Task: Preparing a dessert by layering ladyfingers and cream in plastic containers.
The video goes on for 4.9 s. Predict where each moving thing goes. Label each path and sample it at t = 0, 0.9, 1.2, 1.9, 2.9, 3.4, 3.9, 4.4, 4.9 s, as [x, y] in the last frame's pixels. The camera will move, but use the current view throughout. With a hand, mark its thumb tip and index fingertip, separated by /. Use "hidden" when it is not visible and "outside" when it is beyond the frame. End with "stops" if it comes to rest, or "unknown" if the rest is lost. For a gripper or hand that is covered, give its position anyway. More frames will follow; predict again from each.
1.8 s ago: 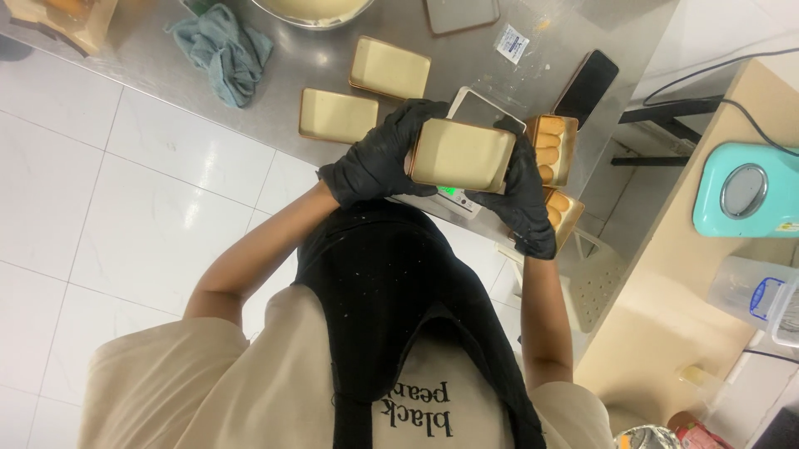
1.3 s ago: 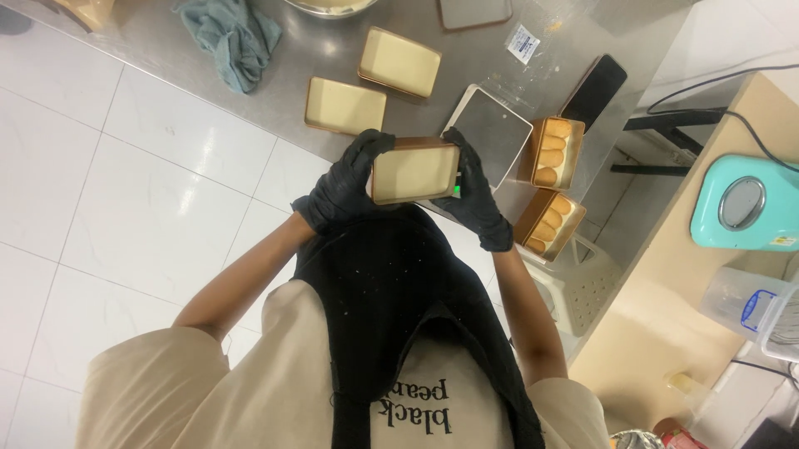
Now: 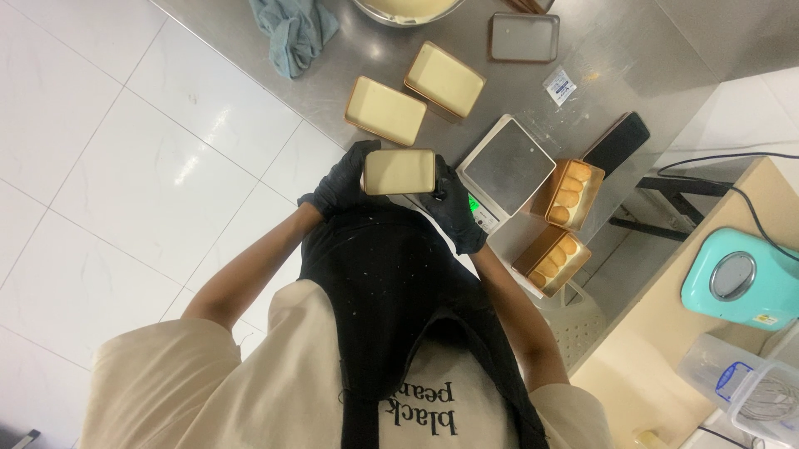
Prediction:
rectangular container of cream: [399, 172] [388, 155] [367, 123] [361, 110] [375, 128] stops
rectangular container with ladyfingers: [571, 193] [571, 193] [571, 193] [569, 187] [524, 187] stops
left hand: [380, 191]/[377, 144] [368, 178]/[375, 122] [347, 147]/[333, 84] [376, 161]/[321, 106] [471, 196]/[482, 154] [464, 197]/[474, 157] [363, 63]/[341, 27] [307, 1]/outside [294, 63]/[282, 41]
right hand: [419, 192]/[430, 162] [412, 189]/[422, 156] [397, 181]/[407, 142] [531, 206]/[609, 185] [504, 231]/[572, 202] [508, 232]/[544, 217] [486, 236]/[518, 222] [484, 238]/[516, 224] [470, 273]/[488, 259]

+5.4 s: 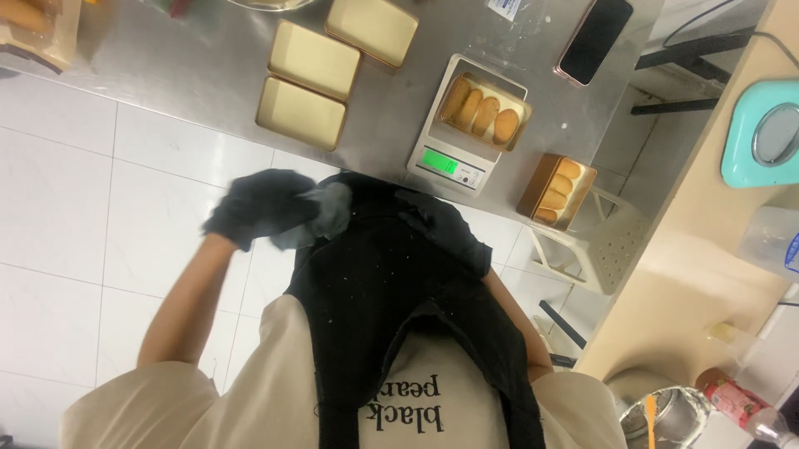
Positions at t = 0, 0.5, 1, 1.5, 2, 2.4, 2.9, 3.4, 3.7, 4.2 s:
blue-grey cloth: [318, 215] [477, 184] [448, 169] [481, 184] [387, 123] [352, 98] stops
steel mixing bowl of cream: [271, 4] [271, 4] [271, 4] [271, 4] [271, 4] outside outside outside outside [463, 6]
left hand: [312, 202]/[311, 188] [425, 149]/[411, 121] [428, 139]/[426, 136] [432, 140]/[427, 146] [352, 136]/[359, 128] outside outside outside outside outside
right hand: [413, 219]/[409, 196] [467, 187]/[492, 169] [427, 167]/[441, 150] [449, 188]/[459, 165] [397, 121]/[395, 100] [383, 50]/[396, 0] outside outside outside outside

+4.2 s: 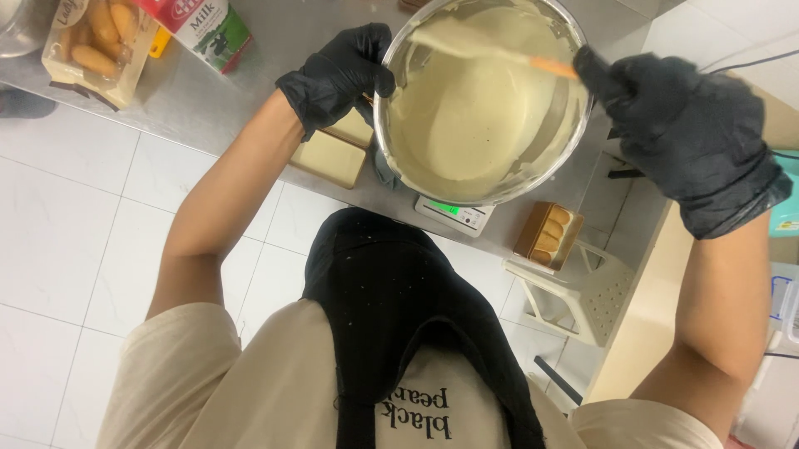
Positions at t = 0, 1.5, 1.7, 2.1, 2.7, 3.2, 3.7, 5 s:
steel mixing bowl of cream: [482, 100] [537, 76] [532, 77] [536, 79] [529, 74] [530, 72] [537, 76] [538, 87]
spatula with orange handle: [518, 59] [568, 51] [577, 59] [593, 74] [614, 94] [580, 137] [584, 124] [565, 164]
left hand: [392, 86]/[385, 68] [458, 63]/[456, 56] [456, 68]/[461, 59] [456, 69]/[455, 62] [454, 71]/[456, 63] [455, 63]/[457, 53] [457, 69]/[452, 62] [456, 85]/[461, 72]
right hand: [585, 85]/[596, 90] [641, 77]/[645, 51] [656, 67]/[664, 59] [676, 87]/[671, 58] [671, 160]/[652, 109] [634, 187]/[624, 145] [634, 181]/[628, 153] [577, 226]/[581, 198]

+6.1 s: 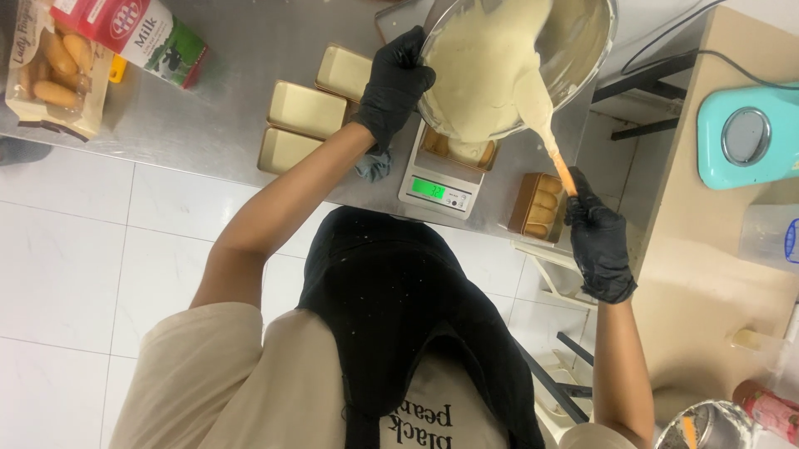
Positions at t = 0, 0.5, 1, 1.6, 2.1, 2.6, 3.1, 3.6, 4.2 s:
steel mixing bowl of cream: [514, 55] [506, 55] [507, 62] [519, 72] [513, 69] [511, 72] [509, 78] [503, 73] [508, 59]
spatula with orange handle: [548, 140] [536, 141] [516, 152] [559, 140] [533, 142] [554, 143] [551, 145] [571, 155] [497, 159]
left hand: [431, 71]/[425, 33] [422, 66]/[420, 37] [424, 64]/[429, 53] [438, 65]/[431, 68] [435, 65]/[429, 68] [432, 64]/[425, 70] [431, 53]/[428, 74] [422, 42]/[419, 57] [425, 47]/[425, 50]
right hand: [567, 203]/[572, 175] [560, 202]/[560, 175] [551, 215]/[551, 189] [587, 206]/[588, 177] [563, 200]/[564, 176] [580, 210]/[583, 180] [578, 208]/[581, 180] [584, 218]/[590, 188] [526, 208]/[526, 187]

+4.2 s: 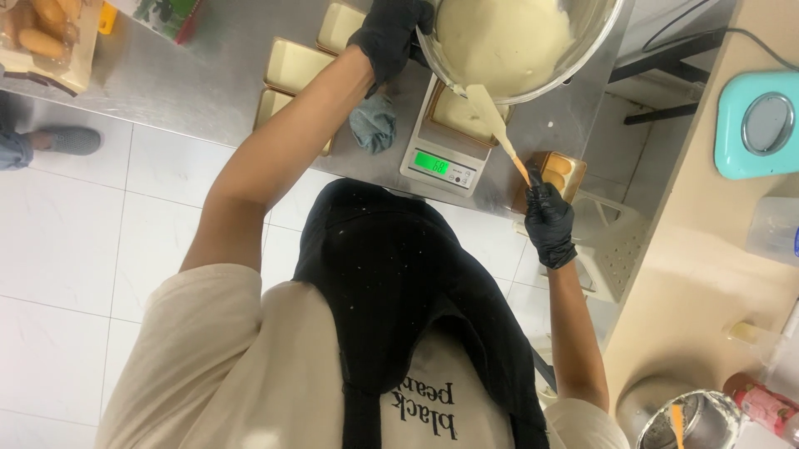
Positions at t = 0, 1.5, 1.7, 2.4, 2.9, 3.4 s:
steel mixing bowl of cream: [518, 30] [516, 33] [513, 35] [522, 25] [496, 15] [487, 7]
spatula with orange handle: [502, 138] [589, 108] [613, 99] [508, 134] [530, 122] [521, 117]
left hand: [430, 14]/[429, 18] [428, 26]/[430, 20] [421, 25]/[426, 13] [441, 32]/[442, 15] [425, 16]/[424, 12] [414, 10]/[416, 3]
right hand: [530, 190]/[531, 168] [621, 176]/[627, 141] [635, 173]/[645, 138] [522, 194]/[528, 171] [546, 187]/[552, 164] [558, 198]/[554, 154]

